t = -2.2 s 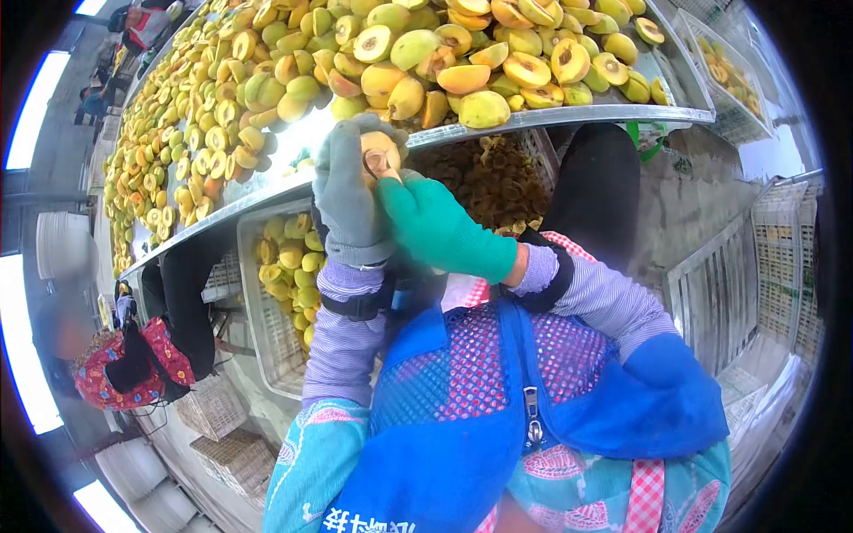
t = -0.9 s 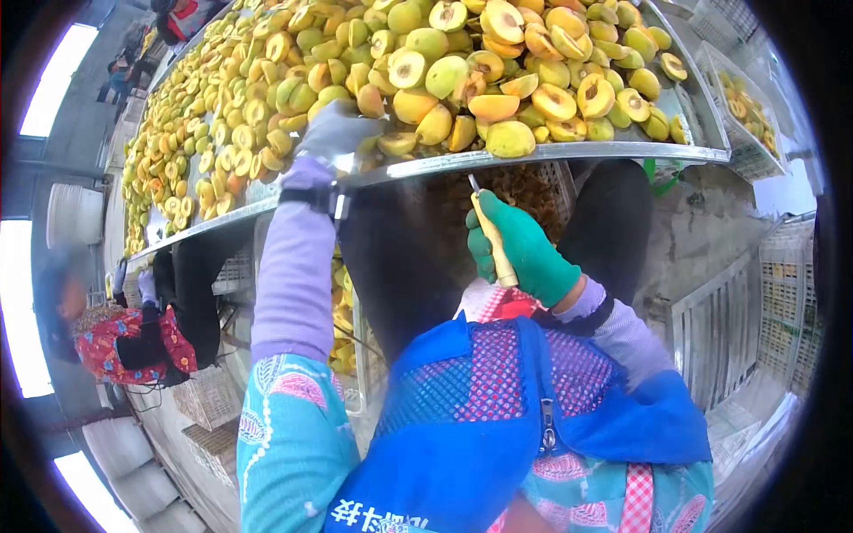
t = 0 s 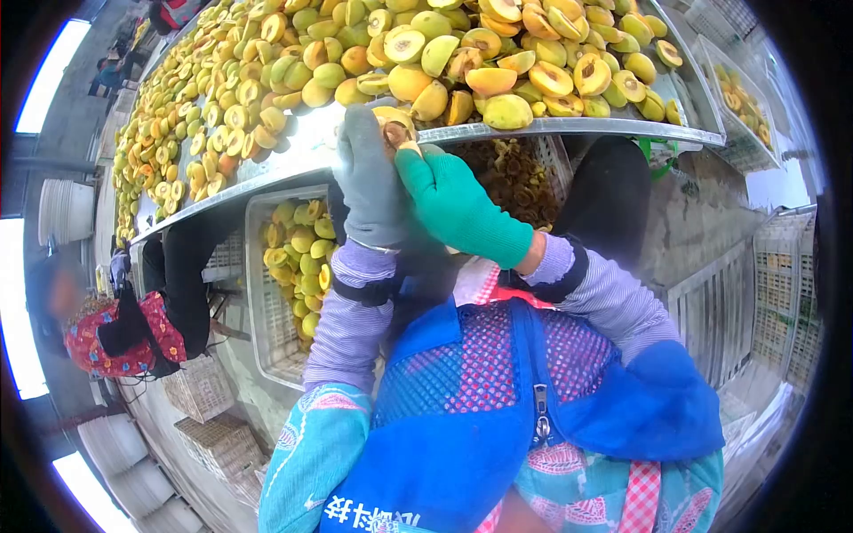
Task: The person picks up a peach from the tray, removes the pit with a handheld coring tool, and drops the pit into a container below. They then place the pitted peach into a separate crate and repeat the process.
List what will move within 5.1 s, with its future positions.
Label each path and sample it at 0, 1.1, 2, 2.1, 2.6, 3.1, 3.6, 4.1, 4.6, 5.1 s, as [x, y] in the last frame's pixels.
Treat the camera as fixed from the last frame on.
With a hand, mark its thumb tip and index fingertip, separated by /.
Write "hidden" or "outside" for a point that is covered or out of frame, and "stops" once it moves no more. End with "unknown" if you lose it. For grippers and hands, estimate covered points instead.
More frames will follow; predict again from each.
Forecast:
wooden-handled coring tool: [409, 149] [433, 220] [480, 207] [453, 147] [429, 154] [432, 212] [450, 225] [442, 230] [431, 236] [490, 195]
yellow-green peach half: [395, 129] [416, 153] hidden hidden hidden hidden hidden hidden hidden hidden
orange-yellow peach half: hidden [341, 135] [349, 124] [343, 113] [414, 135] [412, 147] [394, 182] [410, 169] [394, 175] hidden
left hand: [350, 111]/[384, 111] [389, 118]/[428, 133] [353, 120]/[342, 103] [350, 111]/[340, 96] [387, 107]/[416, 108] [380, 119]/[418, 127] [367, 144]/[407, 149] [387, 136]/[424, 145] [375, 156]/[391, 156] [400, 111]/[377, 100]
right hand: [401, 159]/[404, 167] [418, 165]/[406, 206] [463, 170]/[460, 192] [441, 147]/[444, 159] [426, 171]/[431, 156] [417, 172]/[414, 203] [419, 188]/[422, 225] [424, 183]/[415, 224] [412, 193]/[414, 231] [475, 159]/[469, 184]

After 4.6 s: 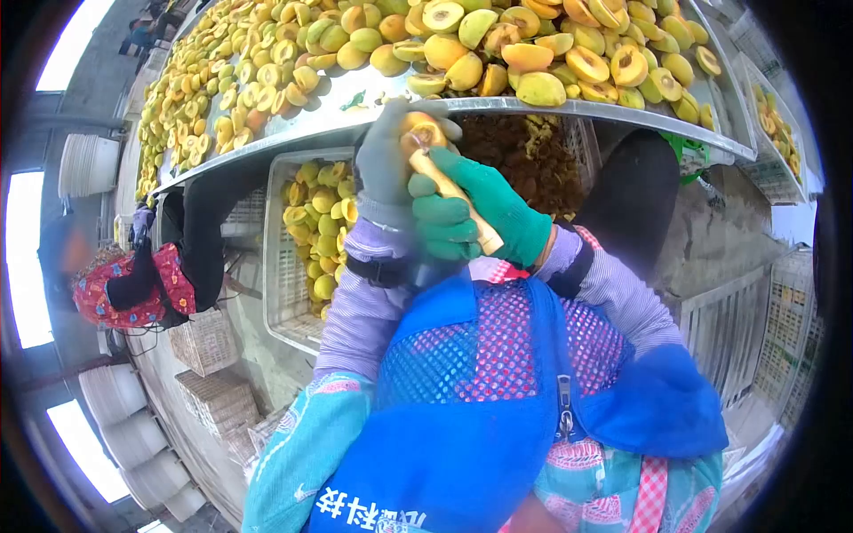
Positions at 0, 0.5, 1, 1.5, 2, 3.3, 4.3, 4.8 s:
wooden-handled coring tool: [452, 196] [516, 166] [465, 104] [444, 130] [441, 137] [488, 115] [447, 187] [454, 183]
yellow peach half: [426, 84] [418, 78] [407, 71] [429, 108] [433, 110] hidden hidden hidden
orange-yellow peach half: [389, 60] [389, 60] [389, 60] [389, 60] [389, 60] hidden [431, 108] [440, 122]
left hand: [404, 115]/[420, 119] [434, 79]/[412, 66] [418, 77]/[422, 64] [414, 88]/[433, 86] [425, 94]/[438, 90] [383, 66]/[385, 53] [407, 76]/[438, 83] [427, 87]/[452, 105]
right hand: [437, 151]/[435, 189] [504, 128]/[496, 154] [460, 109]/[470, 116] [438, 152]/[442, 140] [433, 159]/[427, 146] [479, 115]/[476, 134] [418, 158]/[425, 158] [441, 135]/[427, 172]

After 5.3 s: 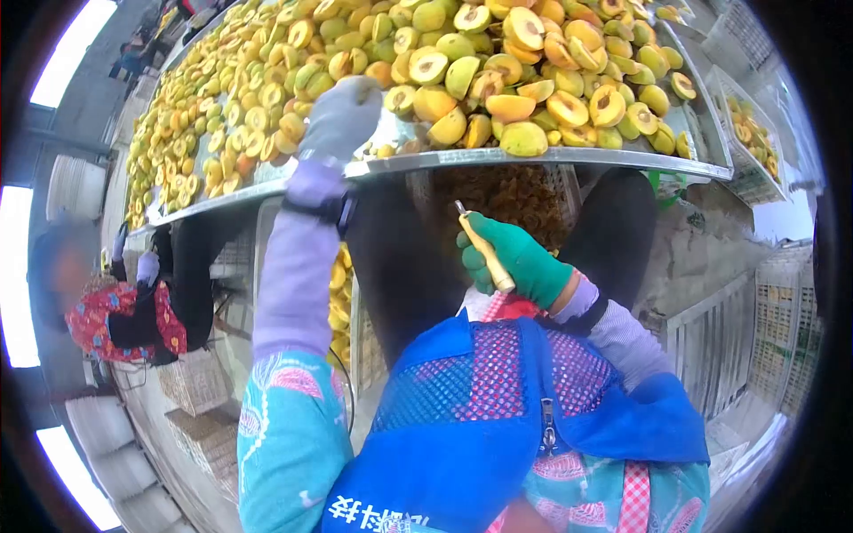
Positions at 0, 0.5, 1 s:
wooden-handled coring tool: [484, 248] [415, 155] [429, 181]
yellow-green peach half: [400, 99] [395, 141] [421, 160]
left hand: [376, 103]/[363, 96] [369, 110]/[401, 116] [391, 134]/[423, 133]
right hand: [478, 213]/[467, 242] [417, 171]/[431, 160] [411, 209]/[429, 198]

